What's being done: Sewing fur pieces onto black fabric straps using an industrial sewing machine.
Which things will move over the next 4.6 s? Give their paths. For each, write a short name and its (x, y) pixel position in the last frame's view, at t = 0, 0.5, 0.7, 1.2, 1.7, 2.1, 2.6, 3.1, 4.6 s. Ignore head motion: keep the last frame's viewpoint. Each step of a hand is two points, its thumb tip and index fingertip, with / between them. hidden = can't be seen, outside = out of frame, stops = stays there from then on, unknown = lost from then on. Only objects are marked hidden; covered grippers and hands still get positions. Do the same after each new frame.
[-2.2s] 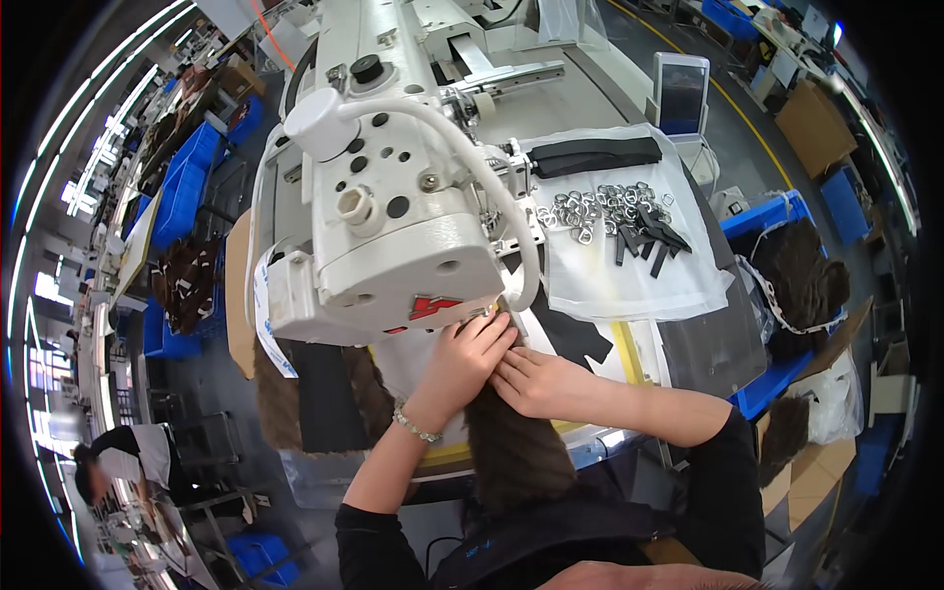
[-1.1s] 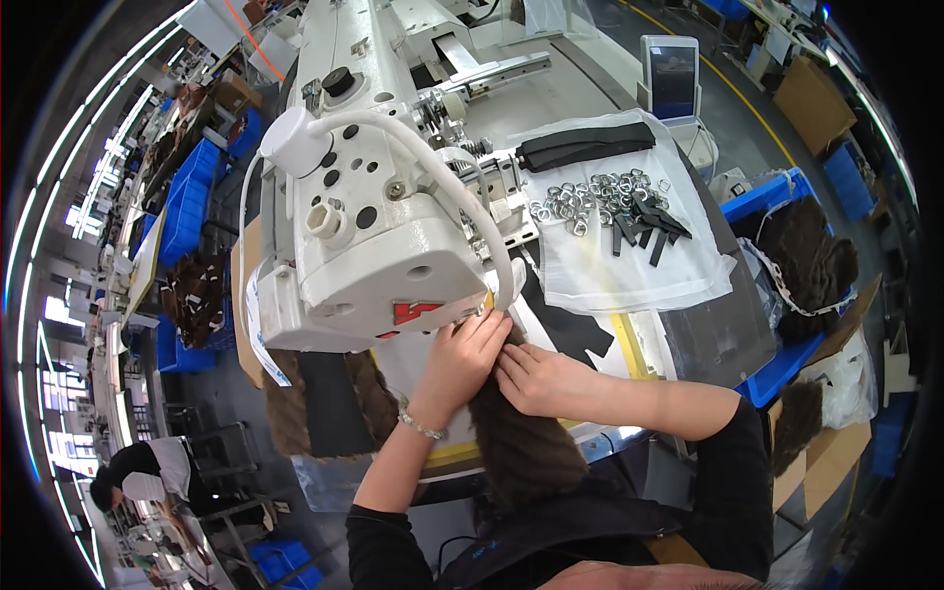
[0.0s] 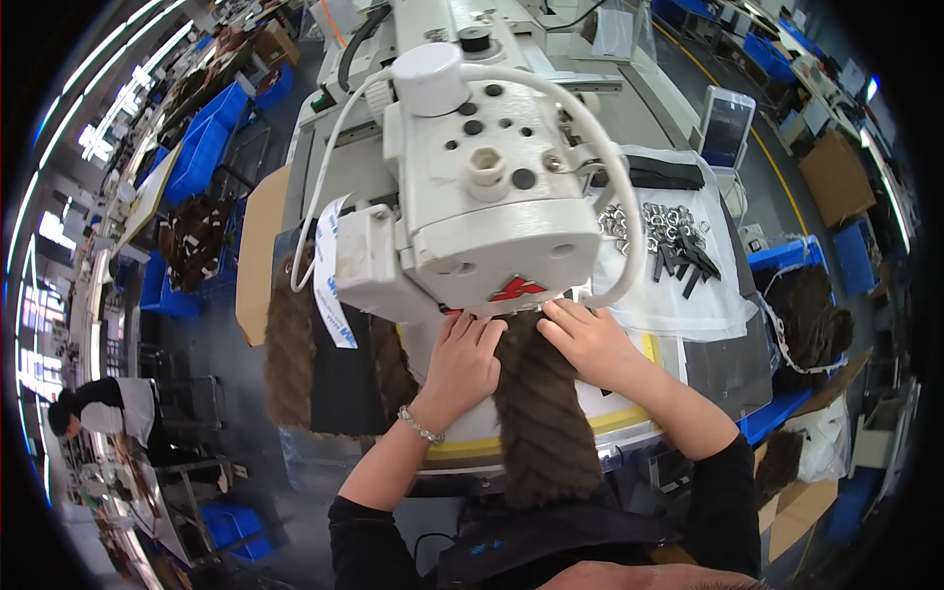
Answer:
left hand: (487, 354)/(501, 328) (500, 349)/(506, 334) (499, 351)/(506, 335) (501, 350)/(503, 340) (498, 351)/(507, 330) (500, 350)/(510, 330) (500, 347)/(504, 336) (499, 344)/(501, 339) (528, 395)/(530, 374)
right hand: (561, 344)/(549, 327) (563, 344)/(556, 334) (563, 345)/(560, 337) (564, 342)/(563, 337) (566, 340)/(563, 336) (566, 342)/(564, 337) (566, 340)/(562, 331) (562, 343)/(560, 334) (571, 378)/(566, 370)

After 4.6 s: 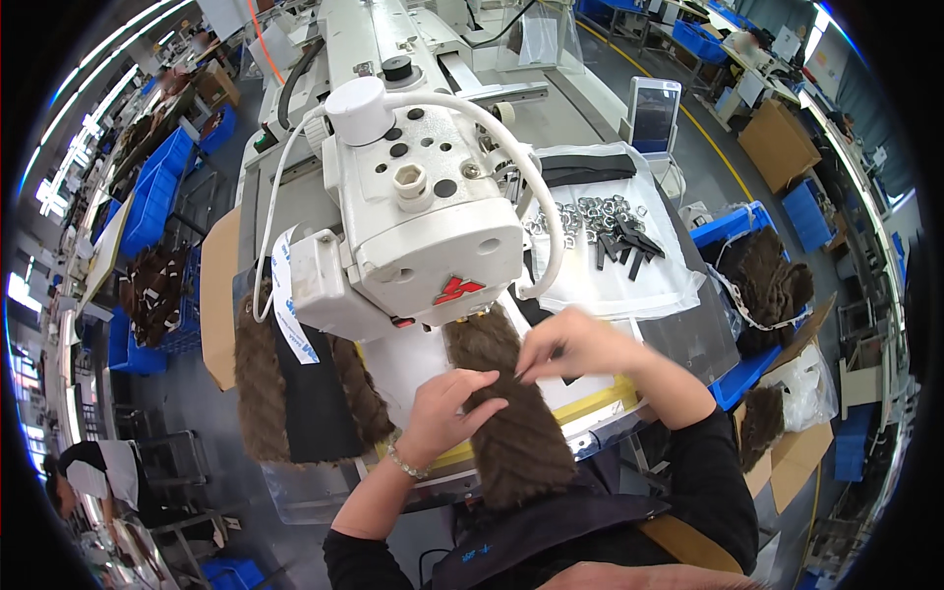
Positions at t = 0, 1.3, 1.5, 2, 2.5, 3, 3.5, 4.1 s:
metal D-ring: (512, 378) (486, 379) (480, 367) (476, 363) (479, 373) (490, 321) (477, 324) hidden
short black fabric tab: hidden (602, 244) (508, 370) (483, 376) (478, 366) (493, 317) hidden hidden
left hand: (494, 397)/(492, 377) (481, 383)/(479, 374) (477, 373)/(475, 361) (469, 373)/(468, 360) (470, 380)/(469, 373) (474, 372)/(472, 360) (478, 357)/(466, 321) (483, 354)/(471, 319)
right hand: (532, 374)/(526, 366) (597, 254)/(598, 250) (540, 379)/(538, 372) (499, 397)/(504, 393) (491, 383)/(493, 380) (500, 347)/(500, 341) (487, 342)/(485, 335) (494, 330)/(490, 318)

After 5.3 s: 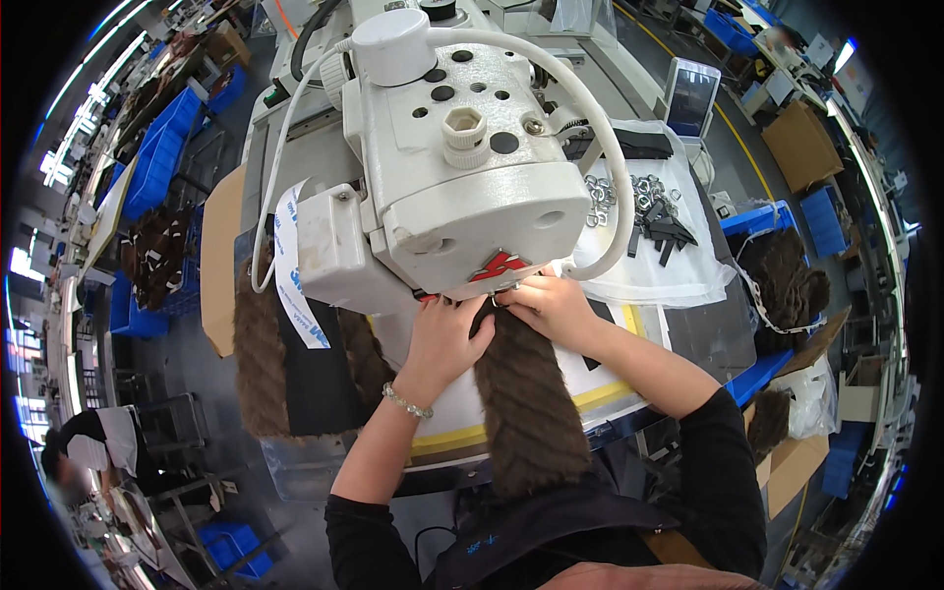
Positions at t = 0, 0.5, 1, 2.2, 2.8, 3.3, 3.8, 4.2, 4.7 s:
right hand: (508, 310)/(506, 302) (511, 311)/(502, 299) (505, 297)/(508, 287) (503, 297)/(507, 288) (524, 339)/(504, 298) (519, 338)/(504, 292) (521, 336)/(505, 290) (516, 331)/(504, 289) (510, 337)/(497, 292)

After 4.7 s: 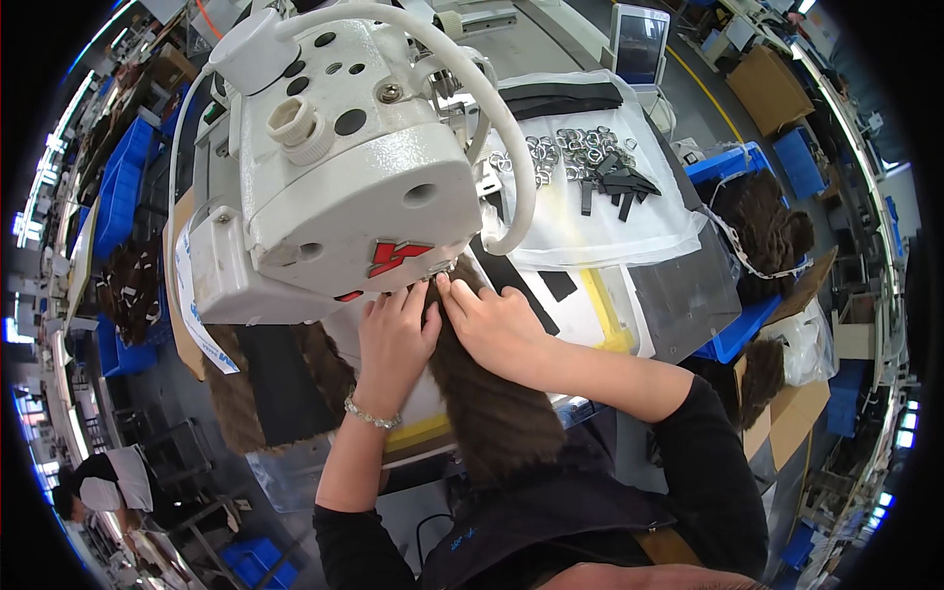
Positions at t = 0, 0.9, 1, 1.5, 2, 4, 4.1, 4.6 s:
brown fur strip: (491, 386) (490, 380) (491, 380) (500, 406) (488, 412) (777, 403) (781, 397) (766, 385)
metal D-ring: hidden (451, 290) (451, 290) (494, 359) (474, 374) hidden hidden hidden
short black fabric tab: hidden (445, 279) (445, 279) (490, 344) (467, 357) hidden hidden hidden
black fabric strap: hidden hidden hidden (480, 309) (447, 301) (813, 355) (816, 350) (790, 356)
left hand: (431, 307)/(421, 276) (437, 355)/(408, 308) (454, 353)/(425, 306) (503, 397)/(458, 307) (448, 358)/(427, 325) (454, 357)/(423, 310) (471, 360)/(459, 309) (517, 361)/(527, 316)
right hand: (469, 318)/(448, 274) (512, 372)/(485, 315) (514, 375)/(487, 320) (490, 366)/(502, 356) (471, 352)/(474, 353) (817, 392)/(821, 346) (825, 374)/(832, 353) (791, 365)/(806, 362)

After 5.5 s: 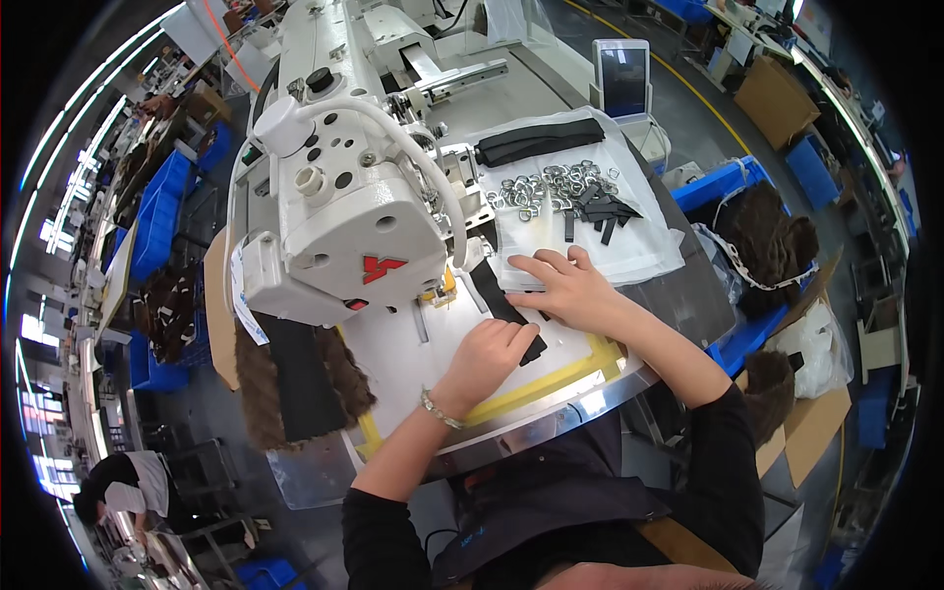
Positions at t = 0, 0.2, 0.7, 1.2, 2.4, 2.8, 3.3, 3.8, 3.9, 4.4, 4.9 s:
black fabric strap: (504, 307) (501, 308) (501, 313) (480, 300) (487, 332) (485, 379) (499, 361) (494, 330) (485, 325) (466, 327) (474, 328)
left hand: (520, 346)/(531, 330) (521, 348)/(529, 332) (524, 354)/(513, 298) (469, 318)/(478, 290) (485, 380)/(507, 371) (471, 385)/(487, 371) (484, 398)/(501, 384) (497, 392)/(511, 378) (488, 384)/(501, 370) (467, 366)/(475, 352) (479, 376)/(489, 363)
right hand: (545, 309)/(518, 300) (530, 317)/(511, 308) (526, 336)/(514, 302) (526, 336)/(510, 301) (503, 314)/(491, 284) (505, 305)/(485, 272) (498, 334)/(472, 322) (503, 293)/(465, 286) (501, 290)/(463, 280) (498, 322)/(471, 311) (500, 308)/(476, 305)

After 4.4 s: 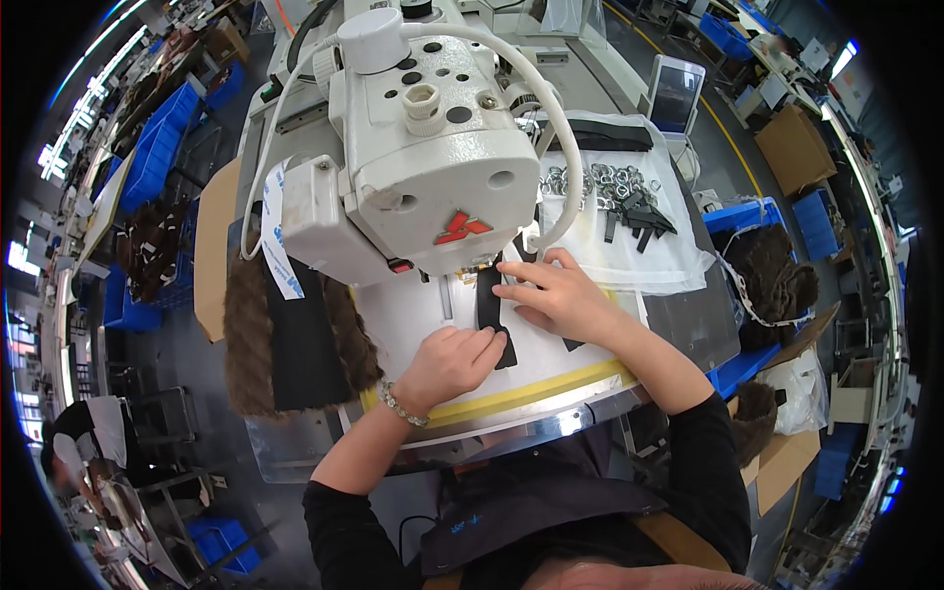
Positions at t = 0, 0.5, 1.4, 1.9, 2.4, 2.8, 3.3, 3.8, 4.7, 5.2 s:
black fabric strap: (491, 310) (497, 312) (501, 315) (488, 305) (492, 322) (483, 296) (480, 287) (483, 279) hidden hidden
left hand: (486, 351)/(498, 337) (494, 363)/(507, 351) (494, 358)/(505, 346) (481, 332)/(486, 324) (480, 323)/(486, 302) (483, 330)/(490, 317) (484, 330)/(490, 313) (491, 329)/(489, 298) (500, 334)/(486, 286) (501, 334)/(489, 286)
right hand: (523, 309)/(500, 293) (526, 296)/(503, 288) (525, 319)/(498, 306) (515, 312)/(501, 304) (511, 335)/(508, 326) (509, 333)/(494, 313) (515, 305)/(499, 286) stops

